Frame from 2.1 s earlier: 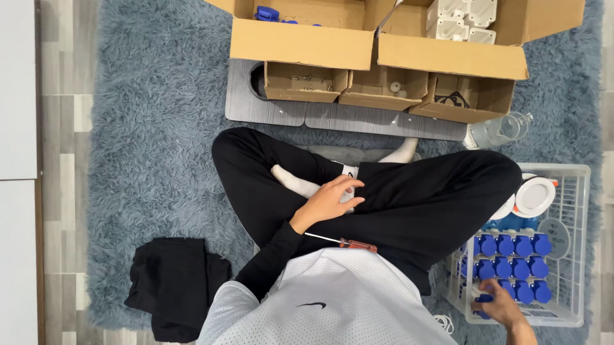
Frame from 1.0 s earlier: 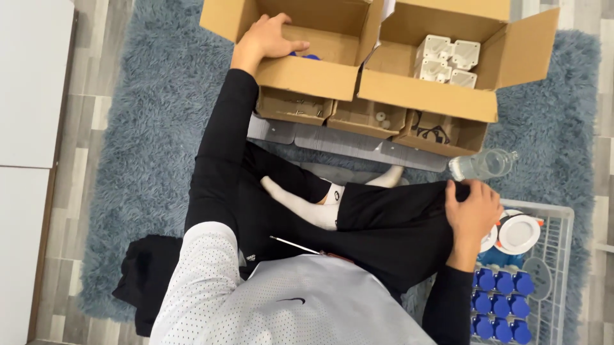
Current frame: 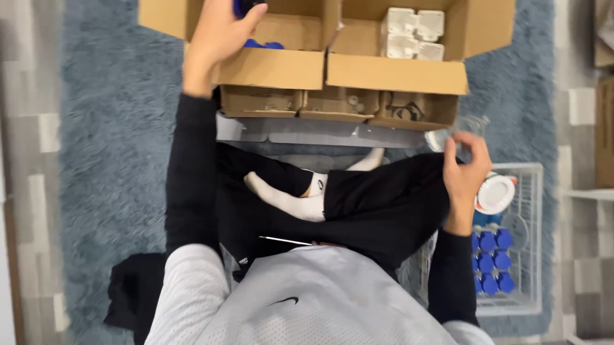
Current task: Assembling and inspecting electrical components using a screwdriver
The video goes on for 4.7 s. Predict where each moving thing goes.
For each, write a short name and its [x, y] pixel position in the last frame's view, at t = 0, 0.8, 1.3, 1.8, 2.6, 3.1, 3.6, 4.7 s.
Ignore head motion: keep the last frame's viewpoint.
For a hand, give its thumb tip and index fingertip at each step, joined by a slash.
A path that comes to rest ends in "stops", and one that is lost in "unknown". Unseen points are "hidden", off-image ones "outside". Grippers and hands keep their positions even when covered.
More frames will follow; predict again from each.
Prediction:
blue socket with flip lid: hidden [295, 147] [315, 145] [313, 139] stops
black rubber gasket: hidden hidden [408, 109] [412, 112] [340, 158] [329, 164] [320, 162] [314, 133]
right hand: [452, 139]/[452, 139] [395, 95]/[417, 78] [418, 109]/[420, 104] [425, 112]/[426, 109] [359, 154]/[359, 151] [329, 166]/[329, 159] [330, 163]/[329, 162] [326, 138]/[324, 138]

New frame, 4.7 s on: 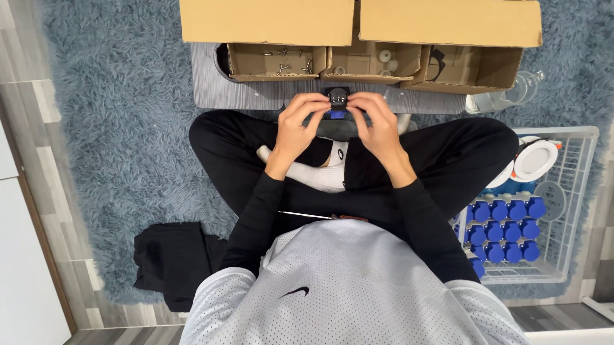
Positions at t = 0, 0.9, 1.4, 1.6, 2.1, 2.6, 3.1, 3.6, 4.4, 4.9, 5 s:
blue socket with flip lid: [337, 103] [337, 104] [338, 105] [337, 104] [335, 101] [334, 102] [324, 108] [295, 132] [293, 129] [306, 134] [307, 136]
black rubber gasket: [337, 98] [338, 100] [339, 101] [337, 100] [336, 99] [334, 101] [325, 106] [300, 128] [298, 126] hidden hidden
white socket housing: outside outside outside outside outside outside outside outside [504, 16] [414, 120] [392, 127]
left hand: [326, 106]/[330, 106] [328, 109]/[331, 109] [327, 110]/[329, 111] [328, 114]/[327, 114] [343, 118]/[324, 86] [342, 119]/[324, 89] [337, 128]/[310, 93] [310, 148]/[286, 124] [309, 145]/[293, 115] [322, 149]/[306, 114] [324, 152]/[308, 115]
right hand: [350, 104]/[348, 103] [349, 107]/[348, 107] [348, 109]/[347, 109] [348, 111]/[348, 110] [351, 109]/[348, 107] [349, 112]/[346, 109] [376, 75]/[374, 77] outside [547, 7]/outside [407, 144]/[420, 105] [383, 155]/[402, 109]

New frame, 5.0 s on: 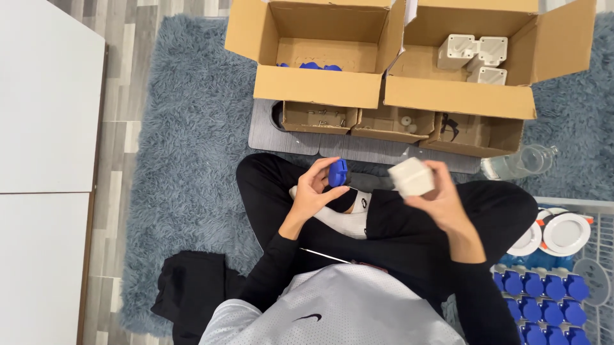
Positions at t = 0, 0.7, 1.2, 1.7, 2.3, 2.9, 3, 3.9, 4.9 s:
blue socket with flip lid: [338, 173] [369, 197] [368, 194] [349, 192] [330, 186] [331, 185] [331, 186] [335, 186] [348, 193]
white socket housing: [412, 178] [371, 199] [371, 195] [351, 185] [338, 181] [339, 181] [339, 181] [341, 180] [351, 182]
left hand: [350, 190]/[339, 159] [371, 211]/[370, 183] [369, 209]/[369, 179] [358, 186]/[357, 163] [343, 184]/[337, 161] [346, 184]/[340, 165] [345, 184]/[340, 165] [347, 181]/[345, 165] [366, 201]/[357, 171]
right hand: [403, 201]/[420, 163] [364, 214]/[369, 182] [368, 207]/[371, 177] [357, 202]/[351, 174] [366, 123]/[374, 126] [363, 123]/[373, 137] [358, 121]/[370, 128] [358, 194]/[358, 181] [370, 187]/[369, 185]

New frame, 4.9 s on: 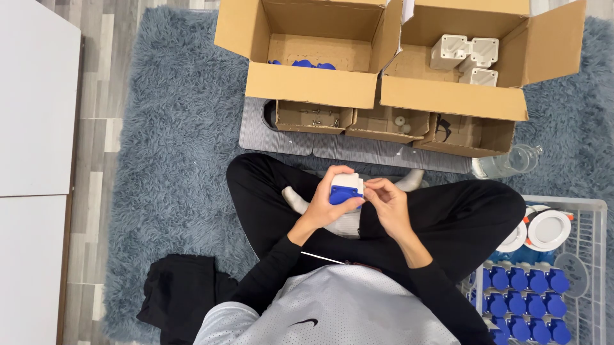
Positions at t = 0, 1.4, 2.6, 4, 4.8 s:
blue socket with flip lid: [344, 196] [344, 150] stops
white socket housing: [347, 184] [344, 155] stops
orange-handled screwdriver: [343, 263] [346, 264] [377, 122] [397, 114] [403, 115]
left hand: [363, 204]/[353, 173] [358, 160]/[337, 145] [354, 169]/[328, 140] [316, 119]/[313, 106] [316, 114]/[316, 110]
right hand: [365, 189]/[365, 186] [357, 270]/[360, 265] [394, 126]/[417, 111] [431, 112]/[453, 95] [440, 111]/[462, 96]

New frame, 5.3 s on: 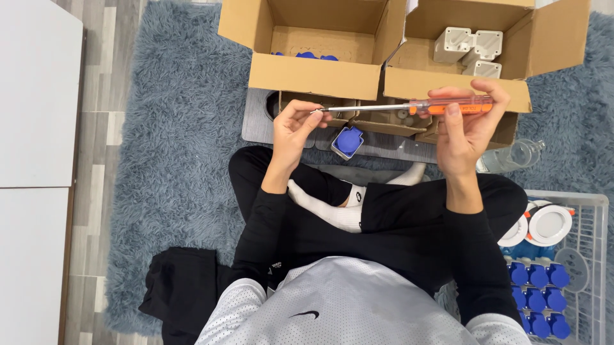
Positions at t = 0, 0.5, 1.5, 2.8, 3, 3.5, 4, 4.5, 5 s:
orange-handled screwdriver: [413, 106] [422, 110] [400, 111] [389, 108] [384, 110] [381, 112] [378, 113] [380, 111] [382, 117]
small metal screw: [319, 110] [332, 132] [361, 136] stops
left hand: [321, 115]/[320, 110] [333, 137]/[332, 133] [357, 158]/[353, 135] stops
right hand: [453, 103]/[474, 88] [455, 103]/[493, 64] [415, 100]/[433, 65] [377, 95]/[398, 66] [378, 103]/[390, 66] [366, 105]/[386, 66] [383, 118]/[375, 76] [383, 110]/[378, 71] [364, 109]/[382, 75]

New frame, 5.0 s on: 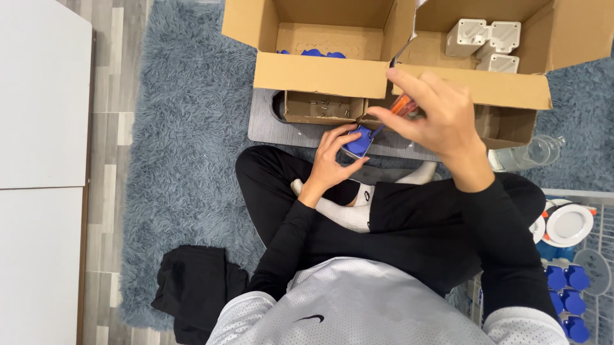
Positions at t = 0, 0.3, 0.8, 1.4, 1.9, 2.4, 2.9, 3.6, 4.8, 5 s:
orange-handled screwdriver: [390, 117] [386, 121] [389, 117] [388, 122] [386, 128] [387, 120] [392, 104] [371, 103] [423, 109] [423, 111]
left hand: [367, 156]/[360, 134] [367, 157]/[360, 134] [367, 156]/[360, 135] [367, 157]/[359, 134] [368, 157]/[361, 133] [368, 159]/[360, 134] [365, 159]/[361, 136] [358, 149]/[349, 128] [325, 115]/[324, 111] [321, 115]/[317, 113]
right hand: [372, 109]/[391, 73] [399, 119]/[381, 81] [373, 113]/[397, 73] [382, 124]/[384, 89] [394, 129]/[375, 95] [377, 121]/[397, 86] [401, 106]/[438, 85] [381, 106]/[401, 92] [464, 107]/[493, 97] [463, 108]/[491, 98]

